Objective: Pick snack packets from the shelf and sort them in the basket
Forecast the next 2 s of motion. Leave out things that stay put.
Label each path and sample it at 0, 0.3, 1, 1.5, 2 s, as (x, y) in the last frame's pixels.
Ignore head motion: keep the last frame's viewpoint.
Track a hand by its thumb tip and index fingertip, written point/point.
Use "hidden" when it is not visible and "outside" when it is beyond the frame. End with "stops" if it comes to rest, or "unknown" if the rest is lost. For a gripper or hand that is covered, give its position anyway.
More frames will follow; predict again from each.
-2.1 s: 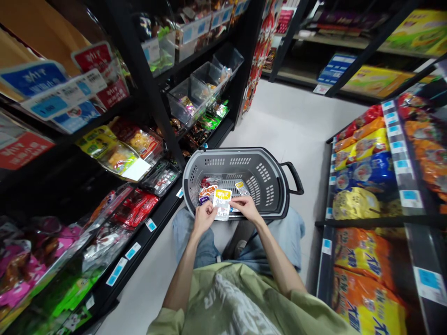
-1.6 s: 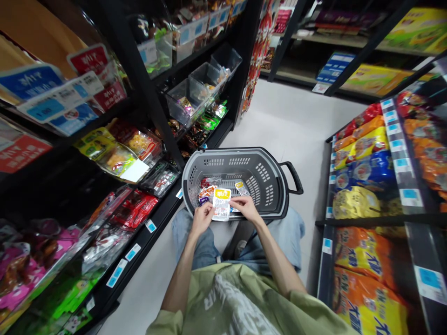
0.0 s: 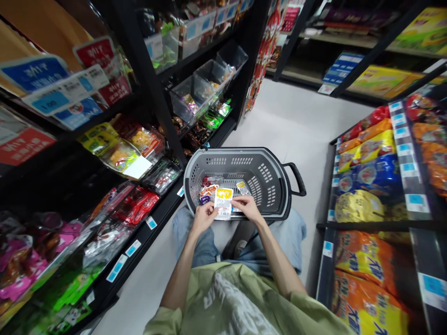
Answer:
left hand: (218, 209)/(216, 212) (225, 216)/(223, 201) (218, 208)/(215, 198) (223, 214)/(219, 203) (219, 207)/(213, 194)
right hand: (231, 203)/(230, 201) (232, 199)/(232, 198) (233, 198)/(231, 194) (234, 197)/(234, 194) (230, 205)/(232, 187)

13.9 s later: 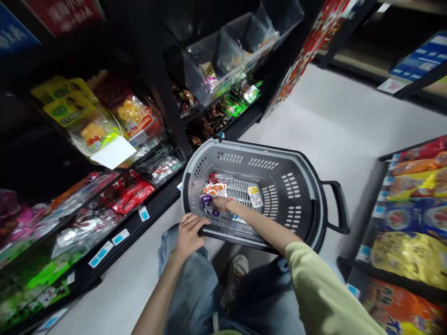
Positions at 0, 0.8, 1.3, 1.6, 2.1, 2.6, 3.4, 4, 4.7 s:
purple and white snack packet: (219, 213) (234, 223) (221, 197) (222, 204) (226, 209) (226, 215) stops
left hand: (198, 232)/(210, 224) (233, 239)/(235, 212) (220, 203)/(220, 190) (224, 214)/(224, 197) (221, 210)/(223, 203) (220, 213)/(223, 206) (221, 215)/(225, 210) stops

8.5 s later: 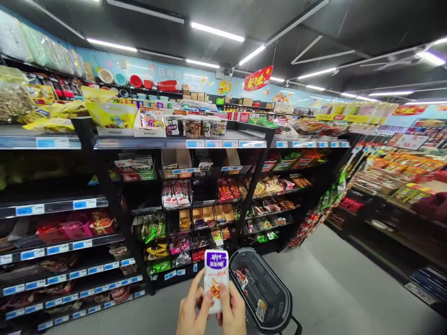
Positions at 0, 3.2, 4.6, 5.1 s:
purple and white snack packet: (217, 280) (257, 303) (221, 313) (226, 317)
left hand: (209, 291)/(205, 270) (245, 330)/(240, 295) outside/(227, 331) (219, 318)/(230, 330)
right hand: (220, 287)/(214, 296) (271, 312)/(258, 320) (231, 288)/(232, 286) (237, 288)/(238, 286)

